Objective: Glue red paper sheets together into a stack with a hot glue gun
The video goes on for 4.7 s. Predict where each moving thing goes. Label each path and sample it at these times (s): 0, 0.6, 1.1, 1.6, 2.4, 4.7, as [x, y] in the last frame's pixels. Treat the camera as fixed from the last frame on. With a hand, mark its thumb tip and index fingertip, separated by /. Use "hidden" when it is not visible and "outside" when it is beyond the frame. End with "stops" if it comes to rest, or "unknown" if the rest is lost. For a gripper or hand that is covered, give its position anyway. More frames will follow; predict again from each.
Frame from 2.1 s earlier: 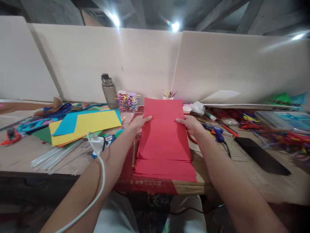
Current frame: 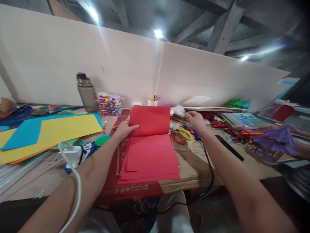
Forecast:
red paper sheets: [150, 123] [151, 131] [155, 125] [155, 130] [157, 134] [148, 119]
blue hot glue gun: [195, 132] [192, 118] [189, 102] [197, 107] [193, 109] [158, 127]
left hand: [141, 126]/[140, 122] [142, 133]/[141, 133] [141, 127]/[140, 125] [141, 125]/[146, 122] [140, 135]/[149, 136] [139, 121]/[138, 127]

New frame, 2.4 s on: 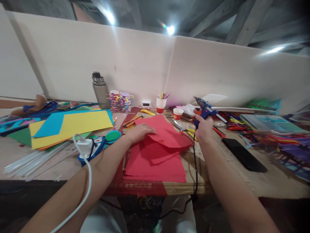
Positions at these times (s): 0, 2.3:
red paper sheets: [164, 133] [155, 116]
blue hot glue gun: [204, 108] [165, 126]
left hand: [147, 133]/[156, 134] [146, 119]/[146, 124]
right hand: [196, 114]/[201, 112] [167, 130]/[168, 125]

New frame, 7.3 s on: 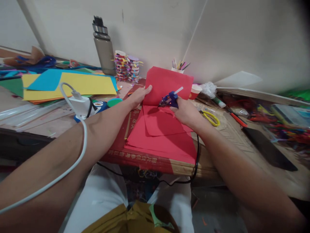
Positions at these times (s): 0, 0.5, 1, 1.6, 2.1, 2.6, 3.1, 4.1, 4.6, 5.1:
blue hot glue gun: [170, 100] [163, 102] [160, 105] [174, 100] [179, 100] [187, 101] [191, 101] [194, 101] [194, 100] [185, 101]
right hand: [170, 108]/[172, 104] [165, 110]/[165, 106] [162, 112]/[163, 109] [175, 108]/[176, 104] [180, 108]/[182, 104] [187, 108]/[189, 106] [190, 108]/[191, 105] [195, 107]/[196, 104] [193, 105]/[195, 103] unknown

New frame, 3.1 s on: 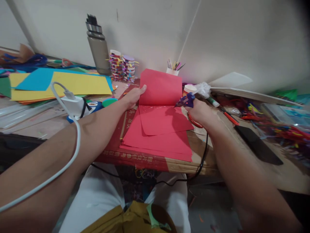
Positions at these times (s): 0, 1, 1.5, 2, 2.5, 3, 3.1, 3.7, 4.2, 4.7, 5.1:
blue hot glue gun: [186, 101] [189, 101] [189, 100] [181, 101] [172, 102] [176, 102] [178, 102] [175, 104] [186, 104] [184, 105] [187, 103]
left hand: [148, 86]/[152, 90] [148, 86]/[152, 90] [147, 86]/[152, 90] [148, 86]/[152, 90] [148, 86]/[152, 91] [147, 87]/[152, 91] [148, 86]/[152, 92] [148, 87]/[153, 92] [154, 95]/[154, 95] [152, 92]/[153, 92] [151, 92]/[152, 93]

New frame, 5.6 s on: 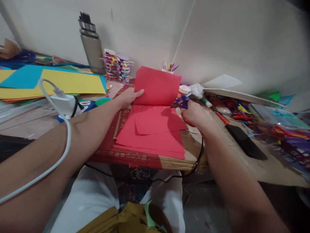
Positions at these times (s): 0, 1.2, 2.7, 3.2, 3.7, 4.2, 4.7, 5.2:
blue hot glue gun: [181, 102] [155, 104] [147, 100] [145, 100] [146, 101] [154, 103] [159, 101] [165, 106]
right hand: [184, 110]/[184, 105] [160, 112]/[161, 108] [151, 108]/[152, 103] [150, 109]/[150, 104] [150, 110]/[151, 105] [158, 112]/[158, 107] [161, 110]/[162, 108] [167, 114]/[166, 113]

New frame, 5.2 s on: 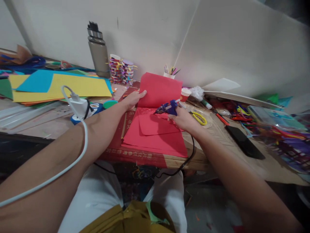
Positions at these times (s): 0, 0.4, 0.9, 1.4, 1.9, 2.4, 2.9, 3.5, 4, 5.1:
red paper sheets: [159, 92] [161, 92] [165, 95] [161, 107] [159, 112] [154, 116] stops
blue hot glue gun: [168, 108] [171, 108] [193, 113] [209, 116] [211, 120] stops
left hand: [148, 91]/[150, 95] [149, 92]/[151, 95] [150, 97]/[152, 99] [151, 106]/[144, 109] [157, 108]/[155, 102] [158, 122]/[156, 105] [153, 120]/[151, 108] [145, 106]/[148, 101] [145, 105]/[148, 102] [148, 107]/[149, 101]

